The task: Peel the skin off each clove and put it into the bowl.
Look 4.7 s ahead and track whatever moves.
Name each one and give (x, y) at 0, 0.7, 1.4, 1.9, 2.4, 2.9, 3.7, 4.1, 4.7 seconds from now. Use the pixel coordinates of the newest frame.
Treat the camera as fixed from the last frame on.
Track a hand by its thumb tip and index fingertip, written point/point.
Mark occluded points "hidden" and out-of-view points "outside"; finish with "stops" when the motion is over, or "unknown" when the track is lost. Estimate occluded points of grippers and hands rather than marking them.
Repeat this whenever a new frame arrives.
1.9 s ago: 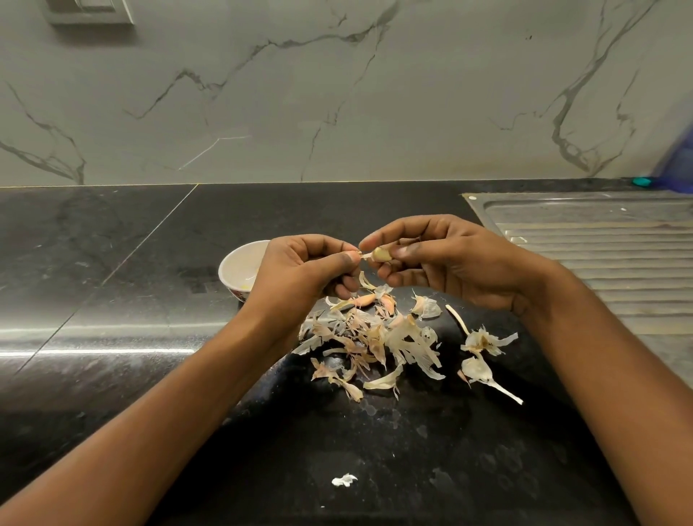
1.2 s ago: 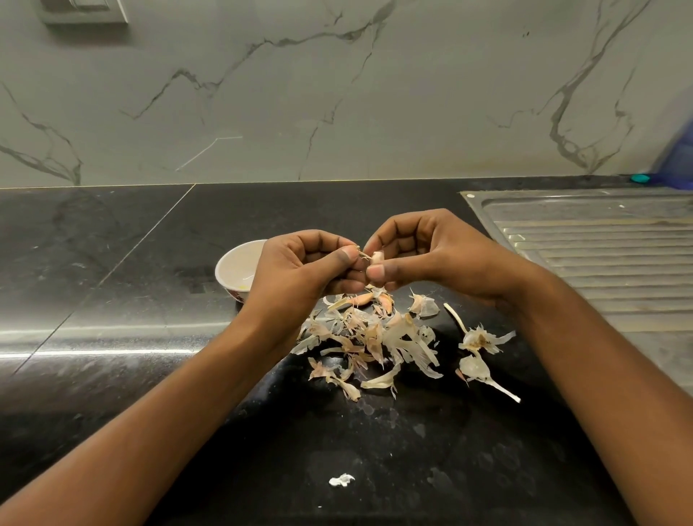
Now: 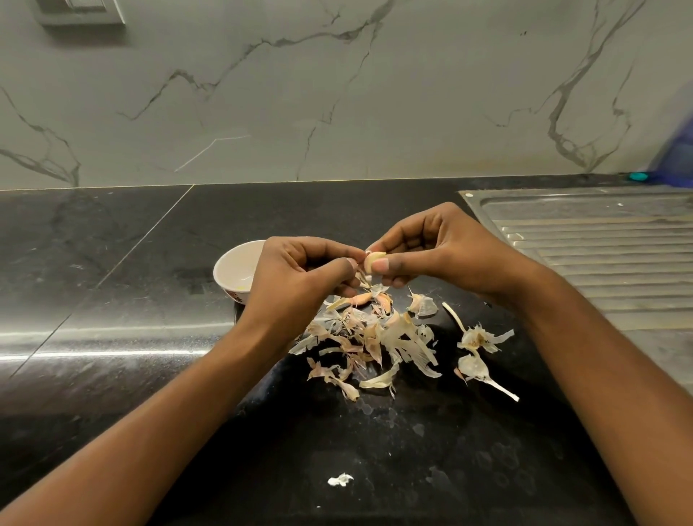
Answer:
pale yellow garlic clove: (374, 261) (371, 265) (374, 265) (386, 262) (378, 259) (374, 260) (386, 240) (341, 220) (264, 277)
left hand: (346, 266)/(358, 258) (359, 271)/(361, 275) (346, 268)/(354, 273) (345, 262)/(351, 267) (350, 270)/(366, 265) (369, 267)/(367, 271) (364, 290)/(368, 293) (372, 304)/(373, 308) (358, 295)/(360, 295)
right hand: (384, 266)/(374, 255) (381, 268)/(373, 256) (390, 267)/(375, 257) (394, 261)/(383, 256) (389, 267)/(379, 255) (389, 268)/(377, 260) (401, 244)/(385, 232) (352, 227)/(345, 218) (300, 233)/(294, 224)

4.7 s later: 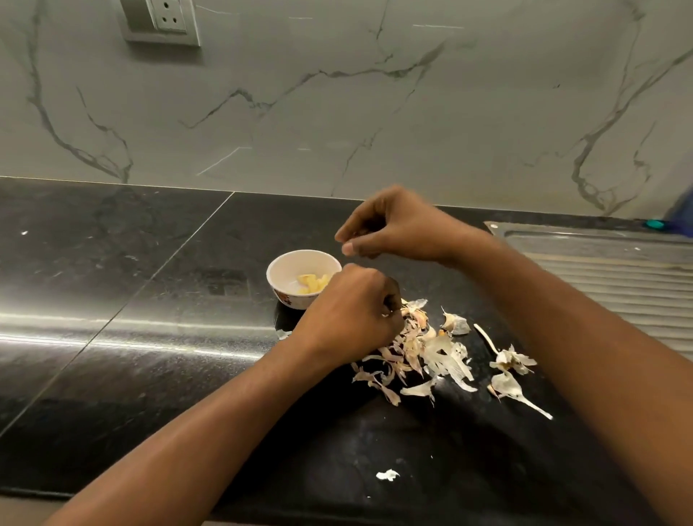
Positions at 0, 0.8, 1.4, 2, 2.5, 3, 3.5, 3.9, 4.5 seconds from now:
slender orange-tinted garlic clove: hidden (397, 314) (419, 293) (421, 271) (411, 281) (406, 283) (406, 280) (413, 277) (412, 278)
left hand: (401, 309)/(402, 309) (384, 288)/(397, 291) (409, 295)/(409, 294) (406, 287)/(403, 280) (401, 284)/(403, 283) (397, 288)/(400, 291) (396, 283)/(401, 291) (405, 284)/(407, 282) (402, 286)/(406, 284)
right hand: (352, 247)/(346, 238) (403, 318)/(397, 310) (427, 302)/(423, 288) (431, 283)/(419, 266) (415, 290)/(401, 276) (412, 292)/(398, 280) (411, 288)/(398, 276) (418, 282)/(403, 267) (417, 285)/(400, 270)

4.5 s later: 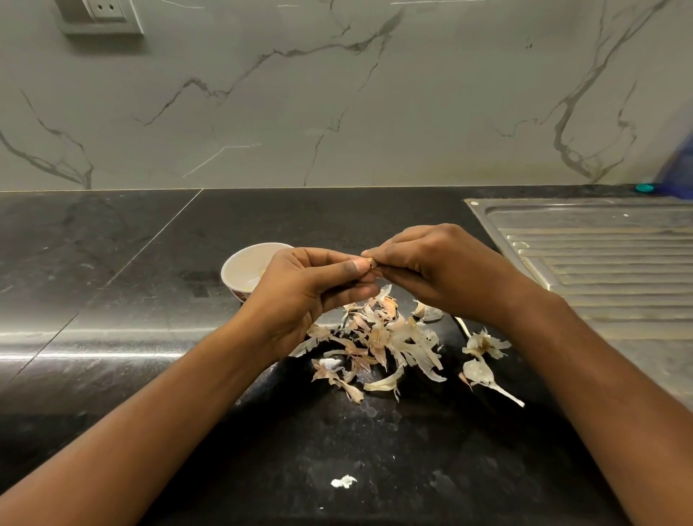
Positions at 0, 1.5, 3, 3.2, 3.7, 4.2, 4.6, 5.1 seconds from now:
left hand: (359, 273)/(367, 271) (360, 266)/(363, 261) (354, 265)/(363, 270) (353, 267)/(361, 269) (346, 263)/(354, 267) (363, 285)/(363, 262) (361, 271)/(362, 253) (358, 265)/(365, 254)
right hand: (378, 270)/(359, 256) (382, 272)/(368, 257) (386, 268)/(366, 252) (382, 278)/(369, 258) (398, 262)/(384, 255) (402, 257)/(382, 247) (393, 265)/(381, 259) (387, 269)/(380, 265)

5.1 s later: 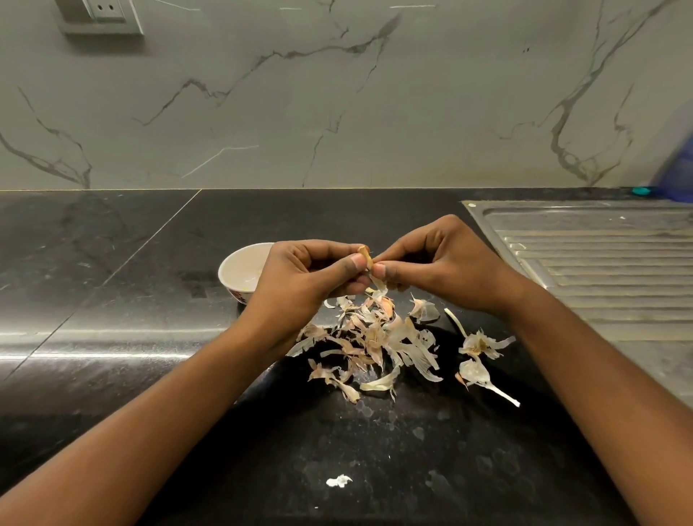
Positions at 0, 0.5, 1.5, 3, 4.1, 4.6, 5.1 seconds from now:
slender orange-tinted garlic clove: (366, 257) (367, 270) (365, 257) (361, 253) (373, 262) (374, 266) (373, 298)
left hand: (355, 265)/(362, 254) (356, 272)/(362, 264) (364, 274)/(360, 261) (351, 259)/(367, 254) (363, 275)/(373, 258) (360, 280)/(373, 265) (360, 283)/(374, 271)
right hand: (384, 269)/(378, 265) (378, 273)/(376, 275) (376, 266)/(377, 265) (384, 268)/(375, 270) (385, 273)/(383, 275) (383, 276)/(380, 280) (380, 278)/(381, 284)

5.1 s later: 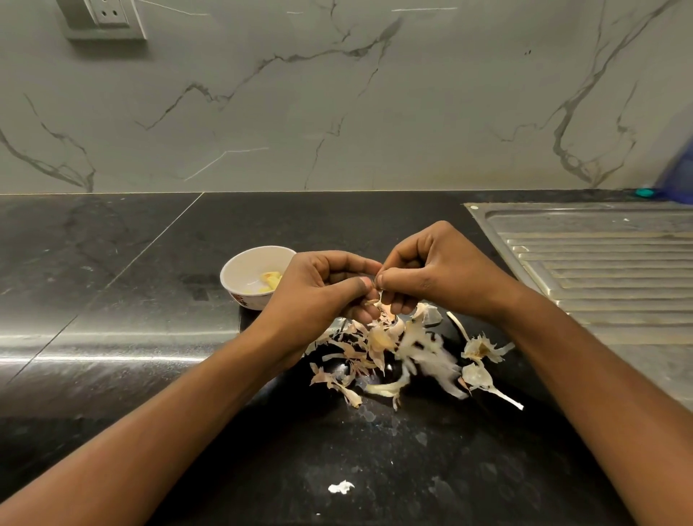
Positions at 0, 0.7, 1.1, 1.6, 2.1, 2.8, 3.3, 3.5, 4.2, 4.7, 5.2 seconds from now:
slender orange-tinted garlic clove: (375, 302) (374, 351) (375, 324) (377, 270) (385, 241) (379, 245) (383, 252) (381, 257) (387, 248) stops
left hand: (362, 287)/(376, 274) (360, 295)/(370, 282) (362, 282)/(374, 282) (379, 281)/(377, 265) (377, 252)/(383, 240) (369, 256)/(372, 252) (370, 264)/(374, 269) (369, 267)/(371, 272) (354, 254)/(360, 261) (369, 256)/(373, 259) (365, 257)/(374, 262)
right hand: (383, 281)/(383, 287) (392, 351)/(388, 343) (394, 323)/(391, 324) (400, 279)/(394, 262) (404, 257)/(394, 241) (397, 261)/(387, 249) (393, 271)/(379, 244) (391, 275)/(376, 251) (402, 255)/(388, 240) stops

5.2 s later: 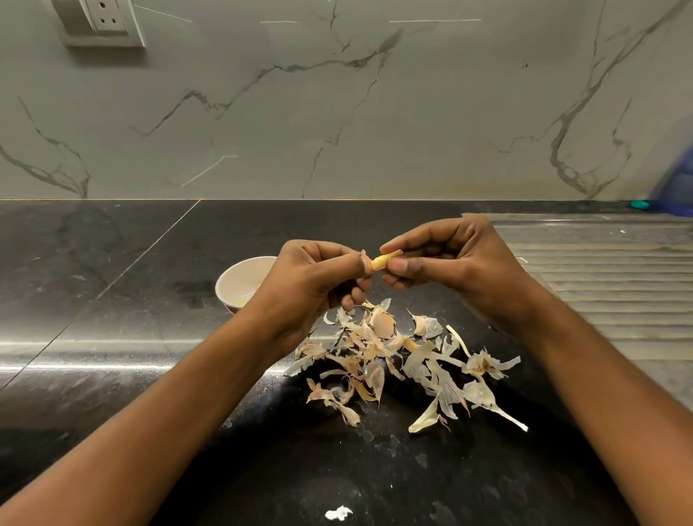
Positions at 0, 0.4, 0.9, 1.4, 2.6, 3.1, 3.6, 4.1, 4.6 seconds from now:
slender orange-tinted garlic clove: (384, 260) (385, 256) (388, 249) (380, 264) (387, 251) (381, 261) (373, 262) (374, 260) (370, 253)
left hand: (364, 270)/(373, 275) (364, 263)/(376, 270) (367, 254)/(381, 261) (367, 270)/(369, 269) (358, 279)/(368, 270) (365, 267)/(366, 267) (359, 267)/(367, 271) (360, 264)/(367, 269) (353, 258)/(359, 264)
right hand: (401, 268)/(388, 248) (406, 262)/(388, 244) (407, 255)/(393, 242) (395, 260)/(381, 263) (403, 265)/(393, 247) (393, 274)/(386, 255) (388, 277)/(383, 258) (391, 273)/(384, 259) (390, 262)/(375, 269)

